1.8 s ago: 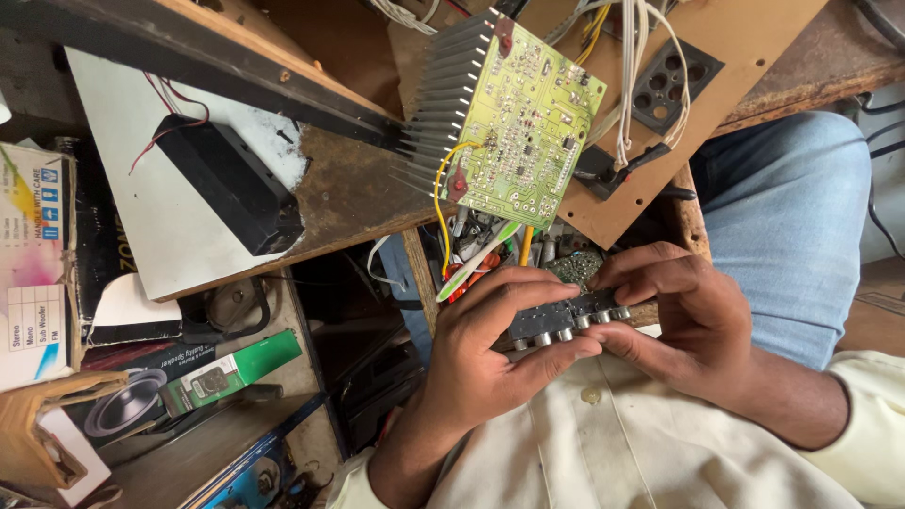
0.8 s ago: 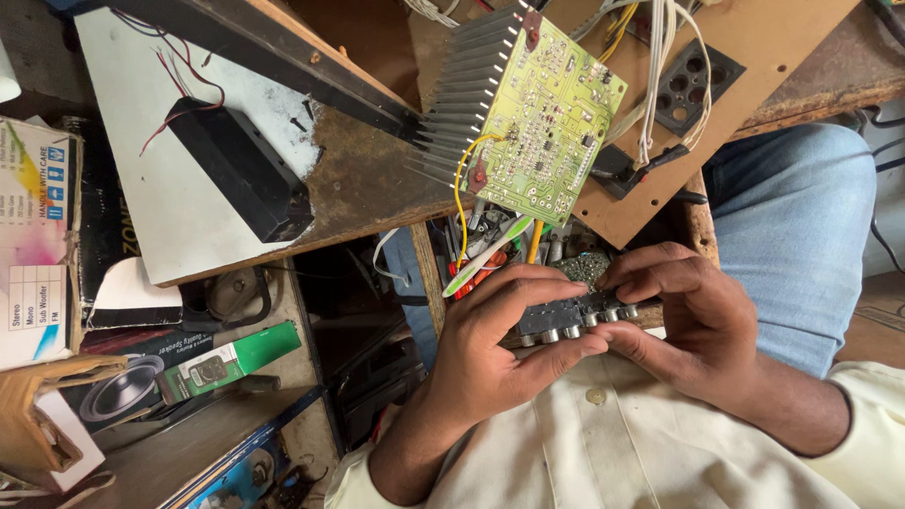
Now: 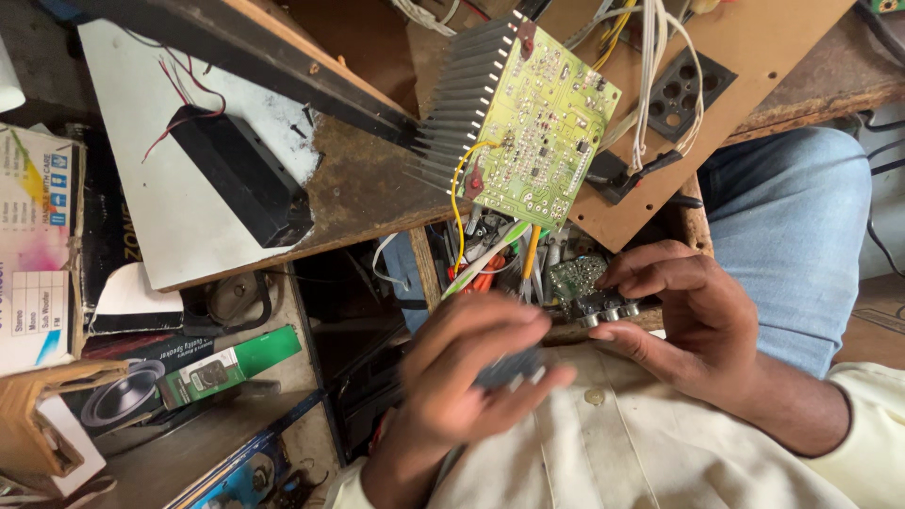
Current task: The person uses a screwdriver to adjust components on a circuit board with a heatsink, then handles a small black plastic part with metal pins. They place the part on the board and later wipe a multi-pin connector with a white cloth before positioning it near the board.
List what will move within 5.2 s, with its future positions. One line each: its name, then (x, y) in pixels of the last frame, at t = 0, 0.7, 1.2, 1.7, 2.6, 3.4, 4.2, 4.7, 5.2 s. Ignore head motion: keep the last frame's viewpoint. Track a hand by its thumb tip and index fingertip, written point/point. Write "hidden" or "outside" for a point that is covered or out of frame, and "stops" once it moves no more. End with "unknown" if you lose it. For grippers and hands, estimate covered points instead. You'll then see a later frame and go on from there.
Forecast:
small black RCA socket block: (509, 370) (346, 209) (357, 182) (350, 187) stops
six-socket RCA connector with metal pins: (605, 307) (596, 299) (591, 302) (598, 317) (514, 280) (523, 248) (563, 196) (569, 187) (571, 189)
circuit board with heatsink: (520, 124) (520, 124) (520, 124) (520, 124) (511, 132) (768, 58) (663, 128) (656, 135) (653, 135)
left hand: (569, 375)/(528, 321) (383, 210)/(337, 181) (391, 195)/(343, 161) (527, 354)/(505, 323) (522, 304)/(512, 251) (519, 283)/(508, 219) (527, 203)/(546, 156) (536, 193)/(545, 147) (533, 199)/(545, 156)
right hand: (603, 338)/(631, 291) (600, 325)/(618, 308) (596, 340)/(605, 317) (612, 349)/(622, 315) (544, 264)/(454, 174) (642, 272)/outside (600, 238)/(868, 94) (603, 245)/(874, 91) (597, 242)/(858, 93)

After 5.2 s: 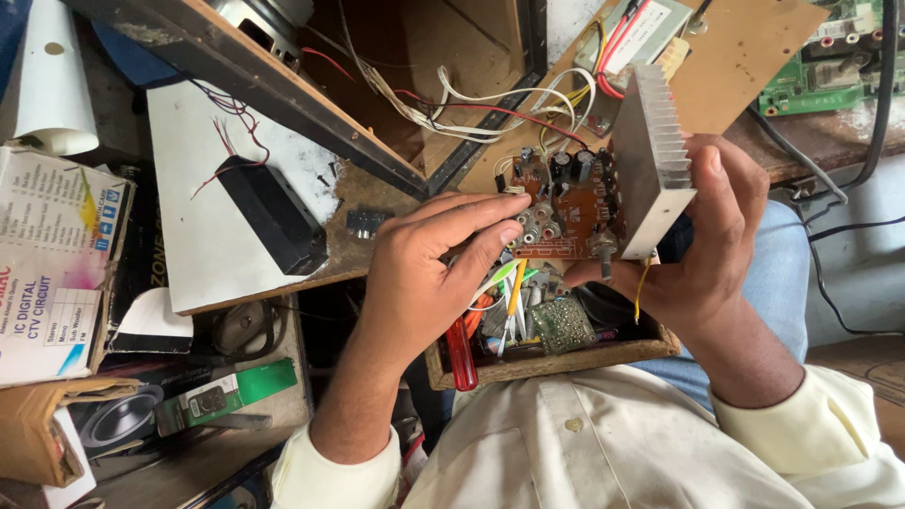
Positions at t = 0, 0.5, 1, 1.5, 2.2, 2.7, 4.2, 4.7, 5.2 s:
six-socket RCA connector with metal pins: (537, 223) (547, 228) (552, 228) (548, 228) (552, 228) (542, 233) (540, 229) (546, 233) (550, 237)
left hand: (510, 230)/(518, 198) (531, 253)/(537, 218) (526, 232)/(535, 203) (520, 226)/(535, 200) (526, 228)/(537, 204) (538, 253)/(536, 215) (533, 252)/(528, 210) (537, 250)/(535, 209) (542, 264)/(534, 189)
right hand: (563, 270)/(710, 161) (560, 268)/(705, 158) (559, 269)/(693, 139) (556, 269)/(690, 136) (554, 269)/(686, 137) (555, 267)/(682, 143) (557, 268)/(681, 146) (558, 263)/(677, 148) (560, 274)/(688, 162)

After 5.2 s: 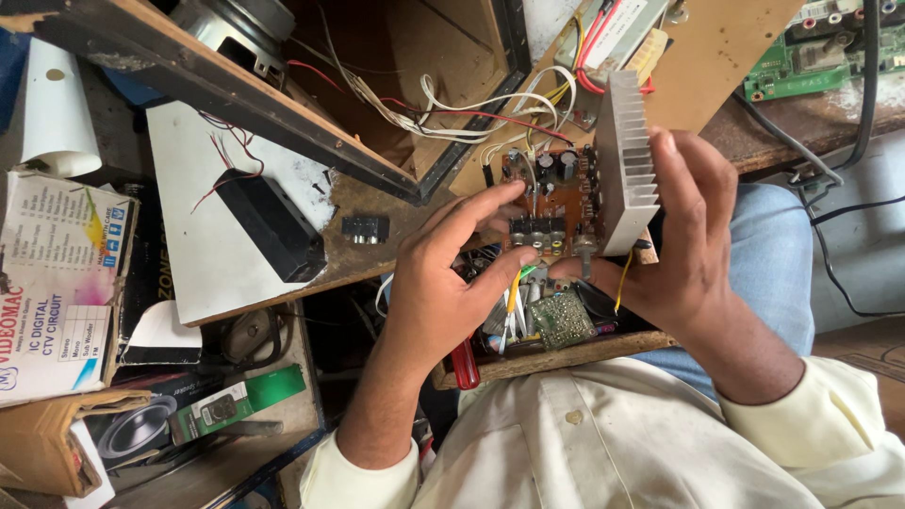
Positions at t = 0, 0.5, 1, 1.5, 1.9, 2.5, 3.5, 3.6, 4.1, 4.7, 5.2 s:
six-socket RCA connector with metal pins: (537, 230) (479, 261) (458, 284) (676, 246) (614, 151) (607, 152) (600, 157) (600, 158) (603, 153) (602, 151) (620, 155)
circuit board with heatsink: (583, 191) (507, 168) (467, 145) (482, 169) stops
wooden back panel with transformer: (658, 57) (658, 57) (658, 57) (658, 57) (658, 57) (658, 57) (658, 57) (658, 57) (678, 83) (676, 84) (719, 86)
left hand: (531, 258)/(518, 183) (486, 272)/(473, 228) (474, 300)/(453, 264) (658, 287)/(650, 249) (598, 172)/(599, 132) (608, 192)/(606, 158) (588, 236)/(594, 160) (581, 240)/(594, 163) (571, 240)/(595, 158) (577, 223)/(596, 158) (598, 246)/(603, 143)
right hand: (552, 267)/(667, 146) (508, 280)/(529, 219) (509, 209)/(470, 153) (740, 201)/(746, 167) (655, 238)/(646, 224) (630, 251)/(619, 238) (629, 254)/(619, 242) (628, 254)/(619, 243) (626, 255)/(619, 245) (626, 255)/(617, 245) (671, 249)/(664, 238)

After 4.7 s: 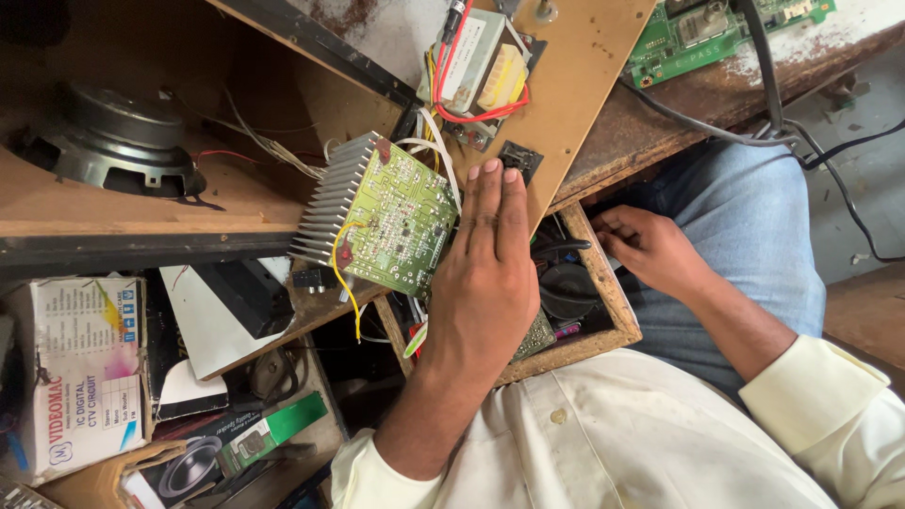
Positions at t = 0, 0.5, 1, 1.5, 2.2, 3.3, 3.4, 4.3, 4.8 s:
six-socket RCA connector with metal pins: (516, 163) (508, 176) (501, 171) (494, 160) (534, 177) (475, 162) (481, 165) (532, 174) (489, 141)
wooden back panel with transformer: (549, 96) (552, 106) (530, 114) (531, 128) (576, 114) (578, 114) (579, 110) (577, 104) (573, 98)
left hand: (513, 234)/(506, 173) (513, 264)/(486, 170) (521, 279)/(473, 169) (482, 210)/(496, 110) (535, 206)/(549, 117) (466, 206)/(468, 107) (464, 209)/(474, 112) (519, 197)/(534, 136) (491, 161)/(473, 105)
right hand: (605, 240)/(596, 230) (620, 239)/(608, 230) (532, 159)/(510, 59) (552, 152)/(509, 41) (587, 132)/(574, 58) (595, 134)/(590, 36) (596, 135)/(587, 37) (589, 138)/(588, 37) (585, 136)/(583, 36)

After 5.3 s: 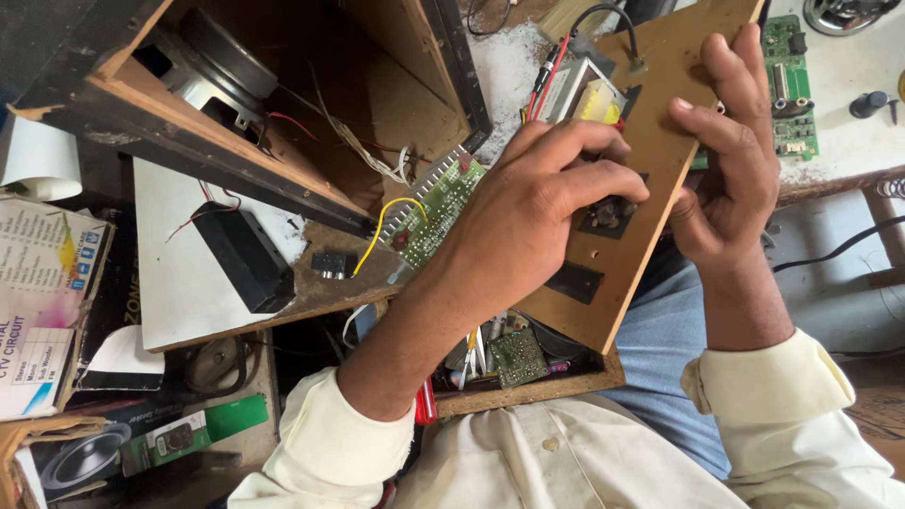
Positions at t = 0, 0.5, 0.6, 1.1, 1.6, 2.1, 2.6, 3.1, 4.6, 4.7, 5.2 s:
six-socket RCA connector with metal pins: (608, 208) (591, 202) (608, 185) (607, 191) (612, 201) (619, 195) (606, 202) (599, 207) (598, 236) (601, 235) (607, 230)
wooden back panel with transformer: (643, 153) (646, 157) (643, 160) (647, 159) (648, 159) (645, 153) (629, 157) (625, 169) (633, 186) (633, 187) (626, 190)
left hand: (576, 199)/(628, 187) (583, 216)/(602, 191) (588, 202)/(593, 188) (588, 209)/(605, 176) (597, 224)/(621, 176) (615, 252)/(627, 182) (588, 314)/(587, 206) (569, 309)/(588, 218) (585, 280)/(599, 255) (588, 278)/(614, 241) (590, 269)/(606, 231)
right hand: (666, 185)/(672, 110) (672, 186)/(676, 112) (671, 183)/(674, 112) (671, 185)/(671, 113) (671, 183)/(671, 111) (658, 176)/(639, 154) (651, 183)/(627, 160) (641, 198)/(625, 168) (643, 243)/(664, 215) (644, 240)/(663, 213) (644, 242)/(651, 213)

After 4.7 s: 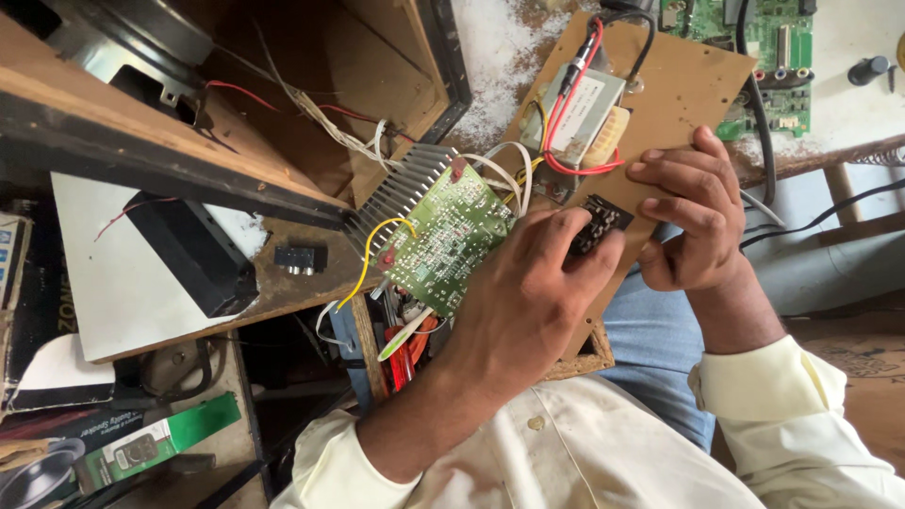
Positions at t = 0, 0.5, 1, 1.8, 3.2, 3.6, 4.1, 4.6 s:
six-socket RCA connector with metal pins: (597, 226) (603, 219) (593, 215) (544, 200) hidden (514, 157) (352, 328) (342, 350)
wooden back panel with transformer: (628, 170) (624, 173) (642, 163) (593, 179) (617, 207) (606, 206) (498, 222) (457, 190)
left hand: (582, 273)/(611, 234) (583, 262)/(602, 222) (633, 349)/(607, 215) (542, 270)/(550, 160) (531, 203)/(529, 147) (510, 176)/(504, 98) (304, 353)/(337, 256) (294, 374)/(330, 288)
right hand: (638, 228)/(660, 199) (639, 230)/(647, 199) (635, 228)/(615, 197) (597, 175)/(557, 143) (607, 176)/(563, 137) (616, 158)/(573, 119) (514, 177)/(461, 130) (470, 325)/(467, 323)

